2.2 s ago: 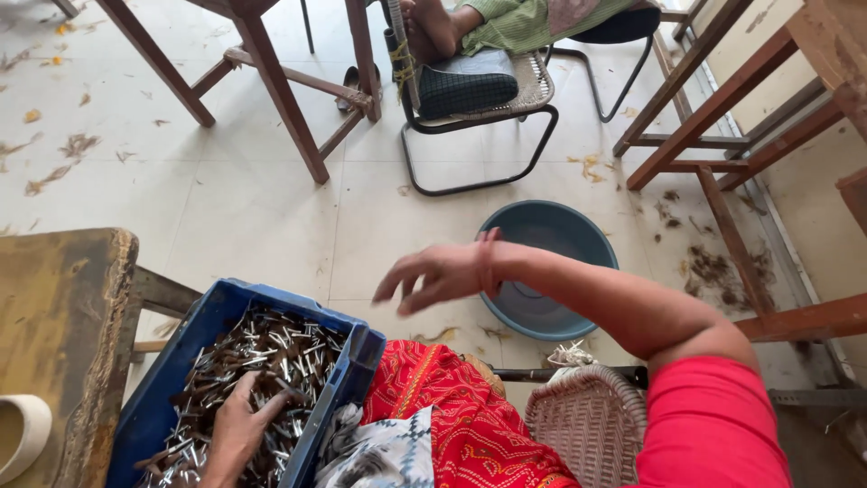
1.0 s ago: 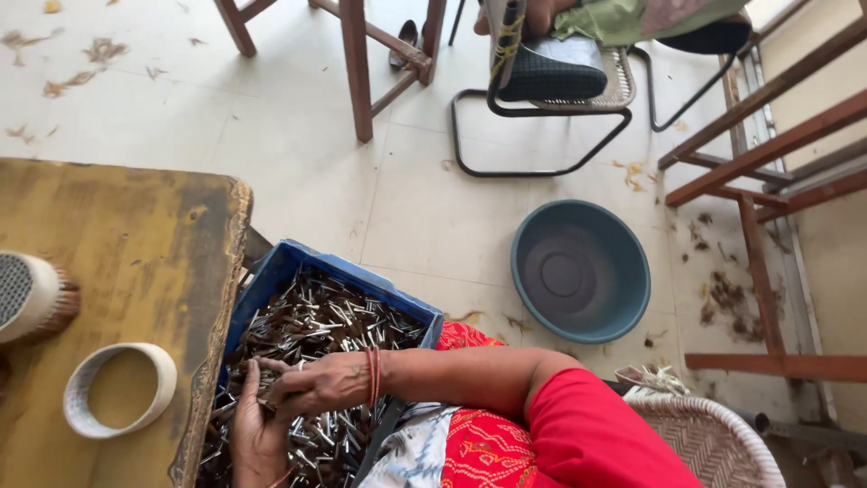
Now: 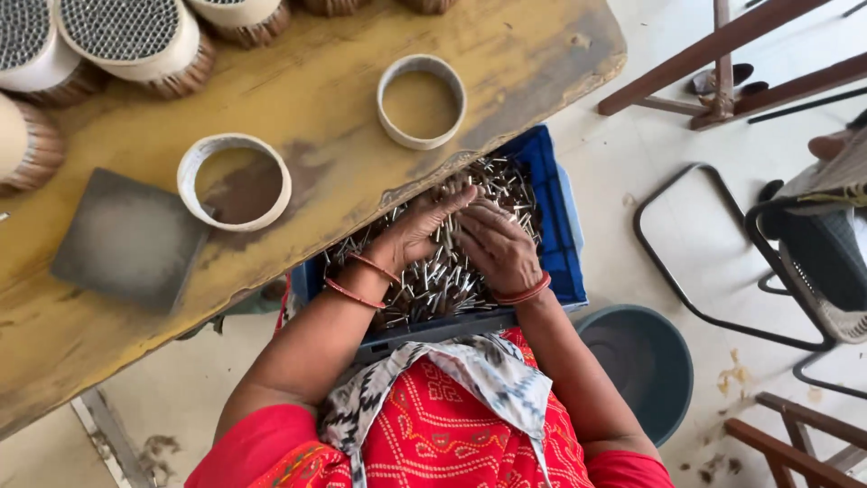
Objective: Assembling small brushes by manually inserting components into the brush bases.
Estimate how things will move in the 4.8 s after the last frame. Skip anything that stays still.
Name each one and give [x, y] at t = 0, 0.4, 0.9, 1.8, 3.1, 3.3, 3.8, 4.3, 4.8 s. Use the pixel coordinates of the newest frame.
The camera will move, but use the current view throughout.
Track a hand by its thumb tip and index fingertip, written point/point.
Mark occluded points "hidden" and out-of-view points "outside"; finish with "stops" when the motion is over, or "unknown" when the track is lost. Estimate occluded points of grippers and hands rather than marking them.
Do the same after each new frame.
left hand: [468, 194]/[472, 189] [473, 235]/[475, 216] [468, 221]/[458, 197] [459, 197]/[461, 188] [461, 203]/[468, 195] [466, 211]/[461, 189] [462, 203]/[466, 187] [454, 220]/[451, 204] [464, 224]/[454, 202]
right hand: [468, 230]/[468, 209] [444, 245]/[464, 190] [459, 223]/[458, 204] [433, 258]/[447, 194] [470, 218]/[466, 207] [456, 221]/[456, 204] [457, 224]/[459, 212] [434, 245]/[434, 218] [461, 220]/[454, 207]

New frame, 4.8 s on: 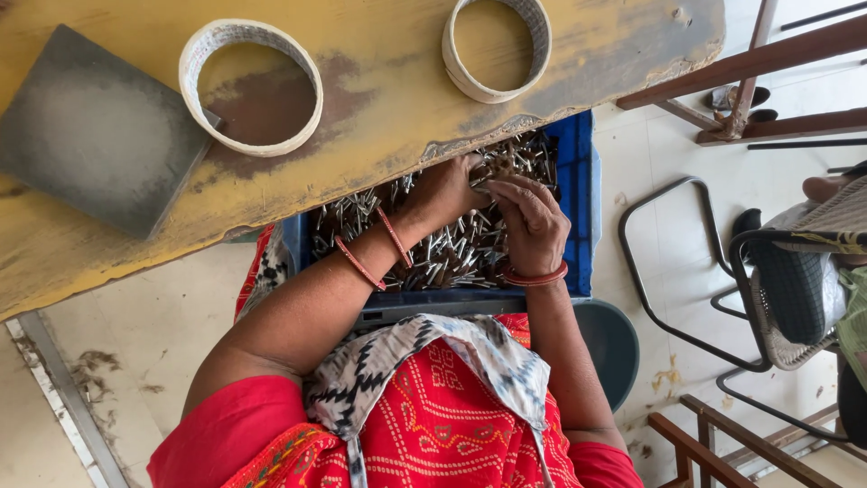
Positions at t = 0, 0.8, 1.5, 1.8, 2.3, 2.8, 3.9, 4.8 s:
bundle of brown bristle tufts with metal ferrules: [484, 174] [489, 171] [488, 174] [501, 168] [483, 171] [475, 170] [473, 196] [480, 176]
left hand: [490, 198]/[483, 172] [472, 180]/[472, 173] [497, 199]/[500, 167] [506, 197]/[515, 150] [502, 179]/[496, 157] [479, 140]/[490, 141] [498, 208]/[505, 192] [489, 162]/[491, 143]
right hand: [500, 195]/[497, 179] [481, 204]/[482, 187] [500, 191]/[509, 165] [528, 177]/[533, 157] [515, 183]/[528, 174] [475, 206]/[470, 184] [452, 225]/[474, 158] [492, 192]/[491, 174]

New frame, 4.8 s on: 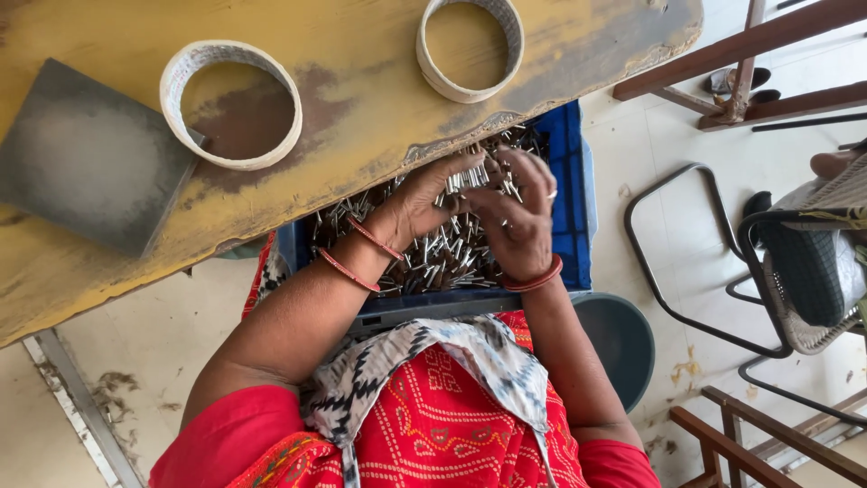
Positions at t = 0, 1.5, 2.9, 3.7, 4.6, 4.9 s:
bundle of brown bristle tufts with metal ferrules: [469, 178] [459, 176] [474, 195] [479, 179] [493, 187] [495, 190]
left hand: [478, 164]/[480, 145] [468, 189]/[474, 185] [493, 208]/[505, 191] [490, 196]/[490, 156] [495, 204]/[522, 132] [494, 206]/[515, 134]
right hand: [480, 193]/[476, 176] [472, 212]/[469, 189] [461, 226]/[488, 147] [494, 193]/[495, 180] [502, 185]/[504, 176] [504, 188]/[502, 183]

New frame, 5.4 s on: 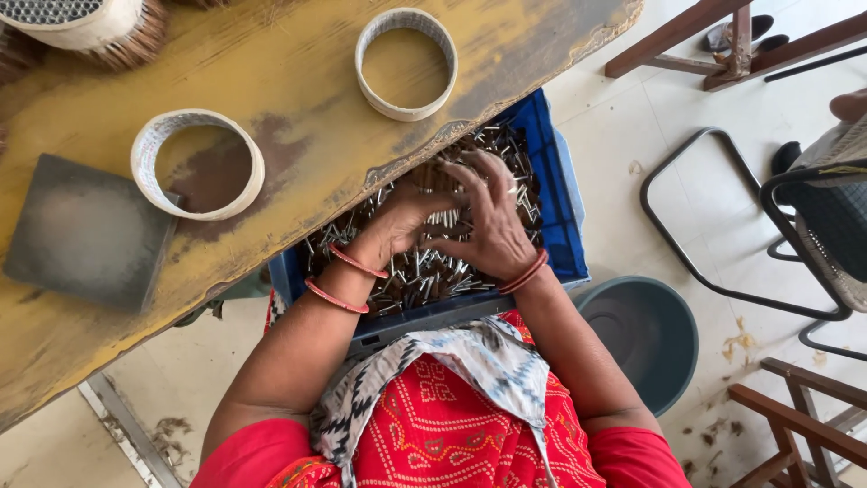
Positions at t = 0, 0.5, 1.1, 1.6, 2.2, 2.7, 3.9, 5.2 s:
bundle of brown bristle tufts with metal ferrules: [439, 190] [432, 212] [433, 218] [441, 212] [430, 74] [377, 30] stops
left hand: [459, 201]/[458, 172] [450, 233]/[459, 198] [449, 227]/[455, 205] [458, 248]/[454, 162] [476, 248]/[477, 220] [468, 286]/[486, 267] [427, 254]/[429, 170] [445, 228]/[444, 207]
right hand: [426, 240]/[450, 164] [425, 252]/[432, 178] [421, 258]/[432, 176] [424, 241]/[438, 214] [425, 21]/[440, 25] [315, 69]/outside [442, 251]/[455, 200] [451, 205]/[449, 192]

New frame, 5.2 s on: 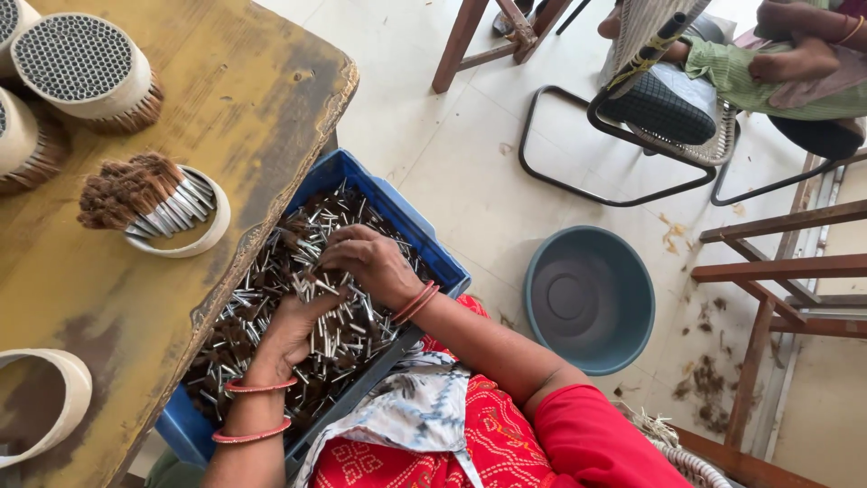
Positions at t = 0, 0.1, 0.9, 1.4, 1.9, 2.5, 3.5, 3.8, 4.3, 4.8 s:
small handful of bristle tufts with metal ferrules: [316, 283] [324, 293] [310, 291] [303, 289] [334, 268] [288, 262] [308, 264] [299, 270] [279, 278] [270, 287]
left hand: [343, 294]/[336, 274] [309, 271]/[329, 272] [289, 265]/[317, 266] [342, 296]/[335, 272] [351, 279]/[328, 260] [307, 261]/[294, 234] [337, 268]/[315, 241] [319, 268]/[313, 253] [267, 263]/[277, 259] [263, 278]/[281, 276]
right hand: [329, 275]/[320, 266] [339, 258]/[324, 248] [325, 283]/[312, 271] [326, 290]/[313, 280] [317, 296]/[307, 238] [311, 281]/[304, 271] [305, 278]/[289, 246] [333, 250]/[326, 247] [295, 326]/[268, 325] [286, 341]/[271, 309]

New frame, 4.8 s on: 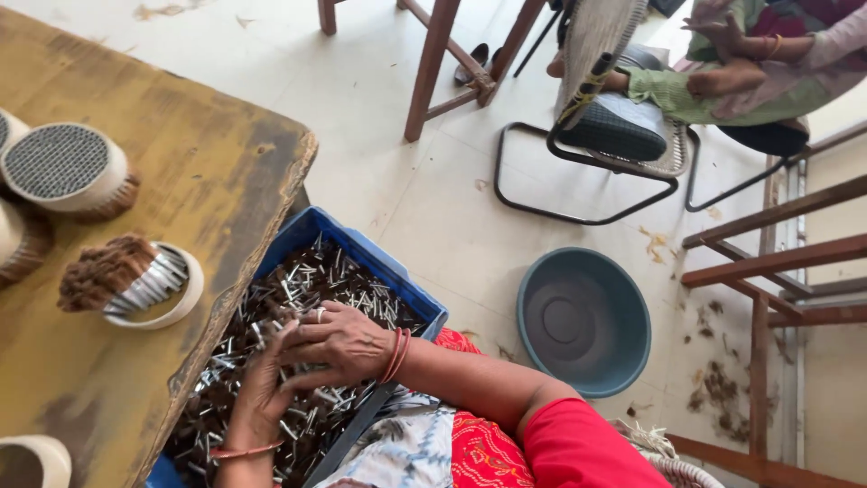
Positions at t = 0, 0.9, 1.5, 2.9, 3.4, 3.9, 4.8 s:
small handful of bristle tufts with metal ferrules: [282, 339] [277, 346] [302, 345] [304, 349] [283, 342] stops
left hand: [275, 331]/[292, 327] [303, 348]/[282, 331] [334, 351]/[329, 343] [331, 357]/[317, 343] [305, 338]/[290, 317] [318, 352]/[296, 323] [307, 342]/[305, 325]
right hand: [300, 390]/[283, 360] [297, 400]/[257, 339] [130, 223]/[118, 33] unknown

